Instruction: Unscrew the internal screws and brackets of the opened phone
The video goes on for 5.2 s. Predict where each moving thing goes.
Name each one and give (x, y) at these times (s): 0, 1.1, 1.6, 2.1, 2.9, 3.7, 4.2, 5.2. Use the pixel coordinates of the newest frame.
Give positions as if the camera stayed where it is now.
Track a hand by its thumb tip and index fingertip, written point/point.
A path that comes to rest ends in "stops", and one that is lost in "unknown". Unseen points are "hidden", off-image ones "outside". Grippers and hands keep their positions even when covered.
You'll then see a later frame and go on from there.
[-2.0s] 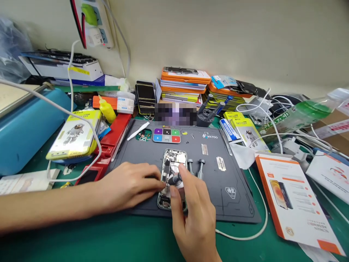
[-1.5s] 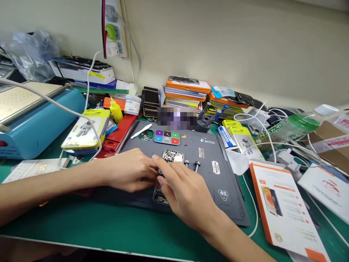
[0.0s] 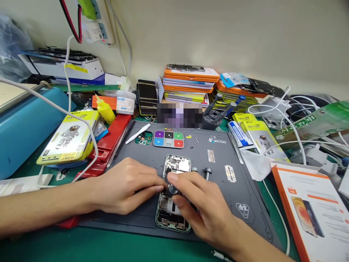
gray precision screwdriver: (173, 188) (173, 186) (172, 187) (192, 169) (189, 176) (191, 174) (191, 173) (194, 174)
left hand: (159, 187)/(162, 192) (159, 185)/(154, 193) (161, 182)/(154, 191) (165, 193)/(161, 198) (164, 194)/(166, 196) (164, 193)/(168, 196) (163, 194)/(168, 194) (165, 188)/(170, 192)
right hand: (179, 197)/(167, 177) (179, 193)/(172, 168) (177, 193)/(172, 168) (199, 170)/(209, 142) (188, 179)/(201, 149) (189, 177)/(203, 149) (190, 175)/(203, 147) (194, 177)/(208, 149)

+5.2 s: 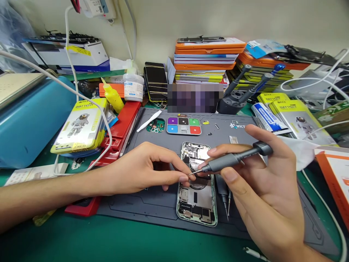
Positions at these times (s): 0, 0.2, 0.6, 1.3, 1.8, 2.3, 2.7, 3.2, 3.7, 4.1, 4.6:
gray precision screwdriver: (228, 161) (227, 161) (226, 162) (224, 162) (234, 169) (215, 169) (213, 174) (214, 173) (203, 178) (195, 180) (189, 181)
left hand: (188, 177)/(194, 182) (190, 179)/(195, 182) (190, 182)/(196, 186) (191, 193)/(200, 192) (180, 167)/(191, 173) (177, 167)/(186, 175) (176, 167)/(182, 175) (176, 168)/(182, 176) (176, 169)/(180, 177) (176, 169)/(179, 179) (177, 171)/(178, 180)
right hand: (227, 164)/(248, 128) (228, 163)/(248, 128) (227, 163)/(243, 127) (230, 160)/(233, 126) (229, 175)/(264, 133) (210, 178)/(229, 143) (207, 184)/(224, 154) (209, 182)/(228, 149) (200, 188)/(211, 161) (195, 189)/(200, 162) (193, 191)/(184, 162)

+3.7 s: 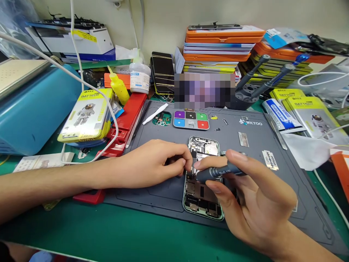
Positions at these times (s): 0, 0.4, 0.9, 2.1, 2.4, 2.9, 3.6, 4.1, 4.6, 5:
gray precision screwdriver: (215, 172) (207, 175) (201, 175) (202, 176) (201, 180) (202, 179) (245, 155) (241, 160) (240, 163) (236, 157)
left hand: (184, 163)/(187, 171) (184, 164)/(187, 174) (184, 165)/(186, 174) (186, 160)/(189, 168) (184, 161)/(186, 169) (185, 159)/(189, 165) (197, 219)/(191, 206) (194, 214)/(190, 201) (193, 217)/(181, 195) (190, 203)/(178, 192)
right hand: (209, 183)/(230, 155) (204, 184)/(218, 155) (203, 186)/(200, 155) (226, 186)/(203, 166) (224, 187)/(200, 169) (217, 187)/(197, 169) (244, 145)/(247, 116) (237, 149)/(232, 126) (236, 148)/(231, 122) (238, 144)/(229, 119)

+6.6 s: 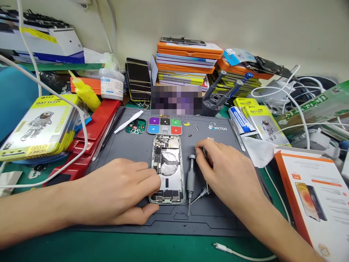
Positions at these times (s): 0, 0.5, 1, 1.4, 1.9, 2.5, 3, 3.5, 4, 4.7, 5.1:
gray precision screwdriver: (191, 180) (191, 180) (192, 182) (192, 175) (192, 157) (191, 154) (201, 179) (169, 192) (163, 189) (157, 202) (161, 202)
left hand: (153, 197)/(146, 196) (158, 203)/(147, 194) (160, 203)/(147, 193) (159, 204)/(146, 194) (160, 205)/(147, 194) (161, 206)/(146, 193) (169, 159)/(150, 173) (168, 167)/(158, 175) (166, 170)/(160, 176) (166, 173)/(160, 178) (166, 176)/(162, 176)
right hand: (201, 149)/(200, 153) (184, 159)/(200, 164) (186, 158)/(195, 168) (188, 154)/(193, 163) (196, 148)/(198, 149) (200, 157)/(212, 127) (207, 159)/(216, 133) (187, 184)/(192, 155) (180, 188)/(177, 165) (167, 200)/(158, 181) (177, 194)/(162, 180)

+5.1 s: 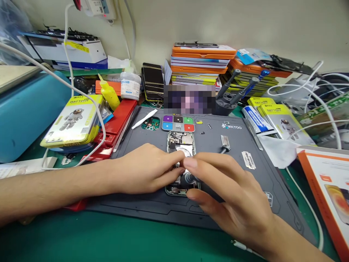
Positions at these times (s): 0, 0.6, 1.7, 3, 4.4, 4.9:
gray precision screwdriver: (189, 178) (188, 178) (195, 167) (209, 164) (217, 185) (216, 179)
left hand: (181, 169)/(177, 171) (180, 170)/(175, 171) (175, 182)/(169, 183) (180, 173)/(167, 178) (180, 173)/(169, 178) (180, 172)/(178, 172)
right hand: (195, 183)/(184, 165) (200, 184)/(178, 165) (196, 178)/(203, 142) (207, 176)/(211, 138) (215, 186)/(197, 182) (218, 186)/(196, 168)

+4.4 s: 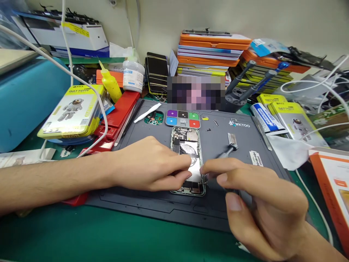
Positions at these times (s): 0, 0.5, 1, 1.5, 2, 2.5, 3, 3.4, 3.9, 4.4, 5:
gray precision screwdriver: (229, 186) (229, 181) (225, 177) (235, 174) (241, 170) (215, 178) (213, 180) (203, 190) (206, 187) (209, 185) (227, 174)
left hand: (185, 171)/(173, 175) (185, 170)/(183, 169) (187, 174)/(187, 174) (189, 177)/(191, 178) (187, 173)/(187, 174) (184, 170)/(187, 173) (185, 168)/(185, 172) (186, 170)/(183, 173) (185, 170)/(184, 173) (186, 170)/(181, 173) (193, 180)/(195, 181)
right hand: (224, 187)/(208, 182) (228, 187)/(208, 167) (224, 183)/(210, 161) (230, 172)/(234, 145) (233, 163)/(252, 137) (204, 182)/(207, 156) (207, 185)/(211, 158) (203, 189)/(190, 184) (205, 189)/(191, 184) (212, 200)/(201, 173) (219, 181)/(244, 153)

